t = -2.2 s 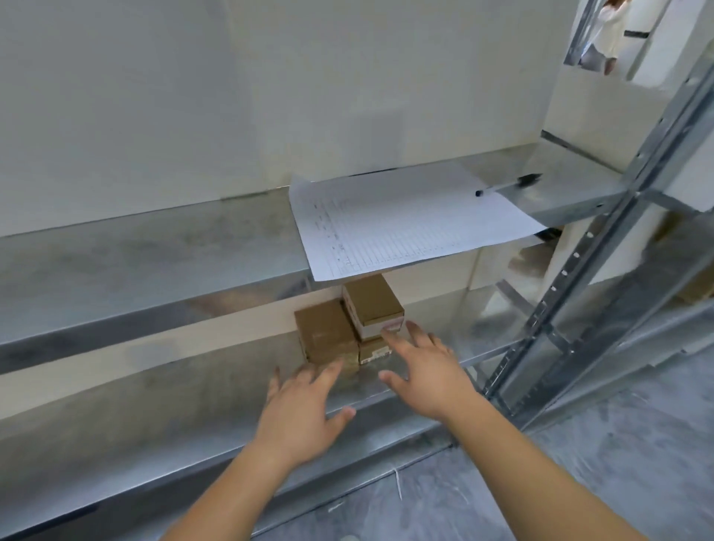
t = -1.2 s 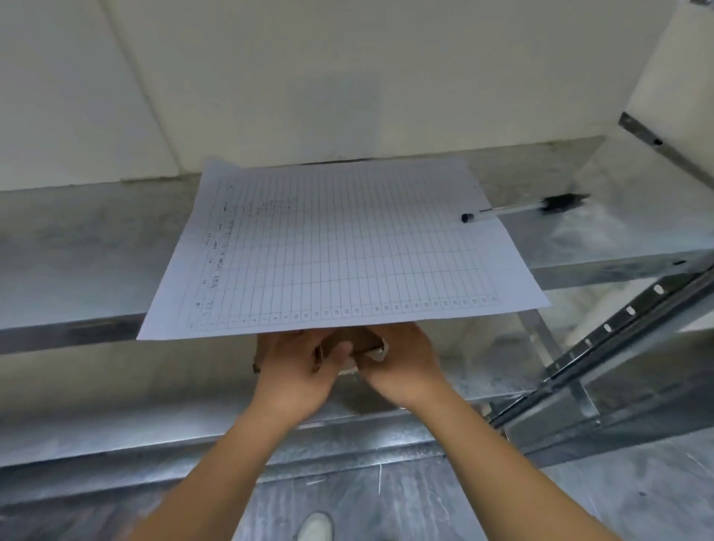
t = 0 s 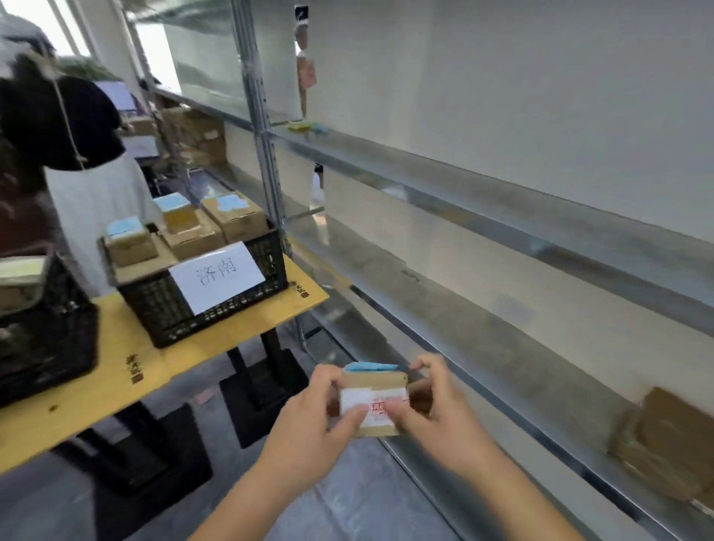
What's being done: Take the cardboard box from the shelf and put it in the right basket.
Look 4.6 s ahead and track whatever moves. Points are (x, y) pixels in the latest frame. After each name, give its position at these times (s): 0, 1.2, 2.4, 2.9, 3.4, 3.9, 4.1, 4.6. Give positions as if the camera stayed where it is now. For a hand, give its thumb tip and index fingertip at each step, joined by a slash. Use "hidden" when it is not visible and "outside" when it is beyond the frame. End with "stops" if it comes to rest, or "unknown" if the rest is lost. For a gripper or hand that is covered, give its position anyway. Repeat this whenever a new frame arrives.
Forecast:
small cardboard box with blue note: (374, 402) (168, 263) (126, 231) (138, 228) (128, 232) (125, 245) (124, 249) (119, 240)
left hand: (364, 405)/(346, 384) (189, 297)/(167, 265) (141, 259)/(130, 238) (151, 254)/(138, 236) (141, 260)/(130, 240) (136, 277)/(125, 259) (135, 281)/(124, 264) (132, 264)/(126, 250)
right hand: (386, 405)/(403, 370) (193, 307)/(181, 283) (177, 239)/(167, 232) (178, 241)/(176, 238) (178, 240)/(176, 236) (180, 239)/(176, 237) (172, 235)/(170, 234) (153, 208)/(161, 196)

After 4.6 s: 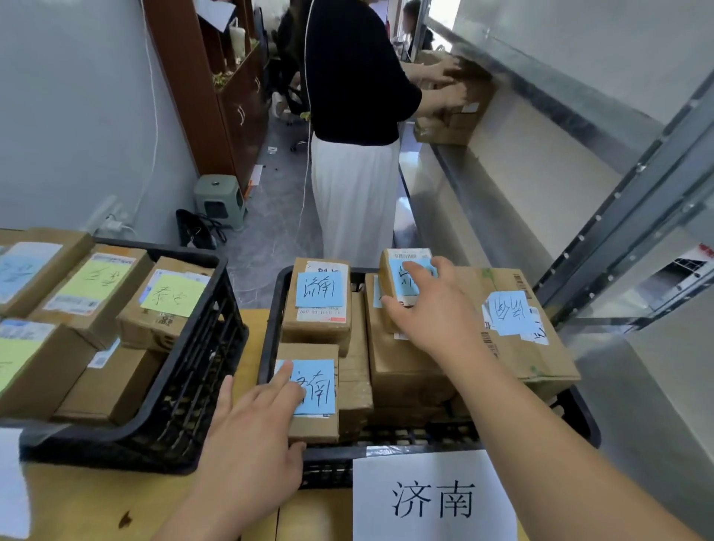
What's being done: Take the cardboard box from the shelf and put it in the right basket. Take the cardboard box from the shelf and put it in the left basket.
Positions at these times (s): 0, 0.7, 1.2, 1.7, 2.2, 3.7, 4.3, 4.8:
small cardboard box with blue note: (308, 392) (302, 391) (291, 386) (287, 382) (294, 380) (298, 385) (288, 393) (287, 423)
yellow-taped box with blue note and barcode label: (408, 281) (375, 367) (359, 378) (352, 372) (358, 371) (359, 377) (353, 386) (369, 415)
left hand: (307, 437)/(310, 392) (317, 438)/(298, 376) (299, 433)/(293, 370) (286, 434)/(282, 382) (293, 423)/(295, 375) (292, 424)/(301, 391) (275, 421)/(285, 368) (314, 520)/(306, 414)
right hand: (388, 295)/(408, 262) (341, 403)/(365, 357) (319, 419)/(350, 370) (319, 415)/(342, 366) (319, 416)/(346, 368) (327, 415)/(347, 378) (340, 403)/(370, 356) (394, 486)/(427, 402)

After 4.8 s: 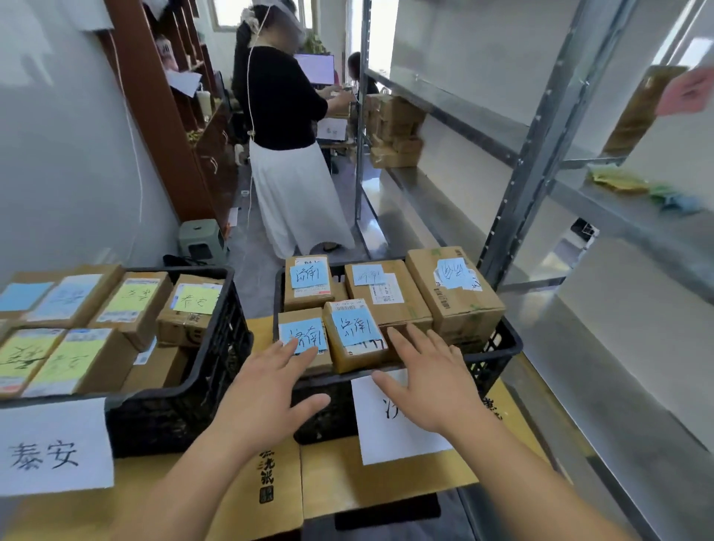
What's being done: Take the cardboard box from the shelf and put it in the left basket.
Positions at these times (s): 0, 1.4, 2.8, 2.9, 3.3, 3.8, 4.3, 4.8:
left hand: (329, 389)/(316, 337) outside unknown

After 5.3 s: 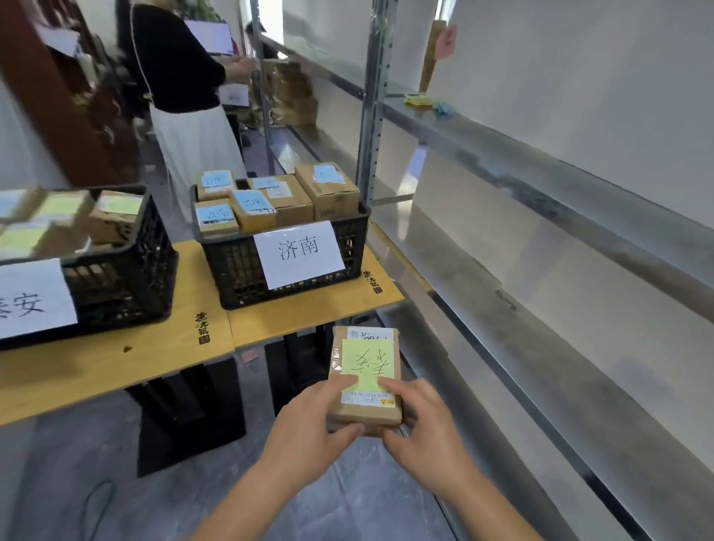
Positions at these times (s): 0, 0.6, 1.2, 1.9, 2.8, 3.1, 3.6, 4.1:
taped cardboard box with yellow note: (366, 374) (287, 292) (149, 271) (43, 201) (87, 223) (86, 228) (73, 229) (73, 229)
left hand: (362, 425)/(356, 373) (288, 328)/(277, 295) (165, 305)/(145, 265) (44, 223)/(32, 193) (82, 243)/(81, 234) (85, 236)/(77, 235) (83, 240)/(95, 227) (166, 269)/(184, 236)
right hand: (384, 431)/(377, 380) (310, 328)/(299, 292) (183, 300)/(161, 272) (89, 231)/(86, 205) (110, 226)/(109, 208) (114, 227)/(112, 210) (117, 245)/(131, 218) (193, 277)/(223, 245)

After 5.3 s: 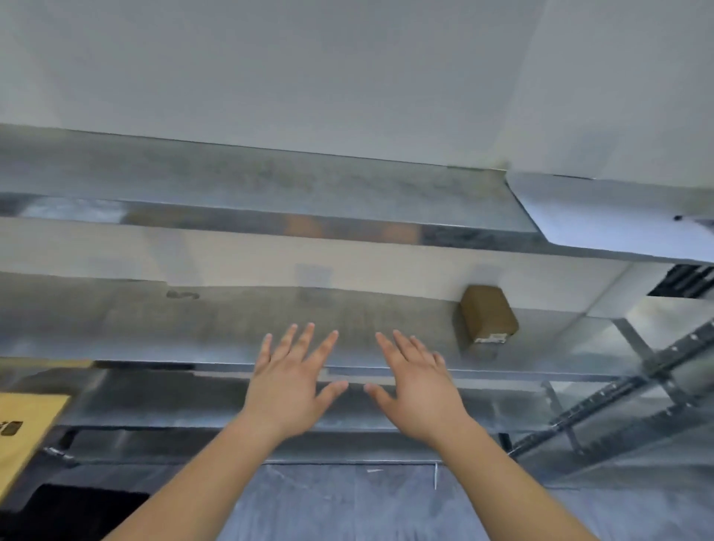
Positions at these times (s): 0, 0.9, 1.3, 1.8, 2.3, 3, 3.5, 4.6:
narrow cardboard box with yellow note: (488, 313) (488, 313) (493, 326) (497, 352) (443, 359) outside outside hidden
left hand: (346, 378)/(334, 326) (517, 347)/(498, 311) (508, 320)/(507, 319) (511, 368)/(493, 314) (449, 345)/(437, 332) outside outside unknown
right hand: (367, 380)/(381, 329) (514, 331)/(518, 308) (515, 320)/(506, 316) (524, 370)/(516, 313) (466, 340)/(468, 326) outside outside unknown

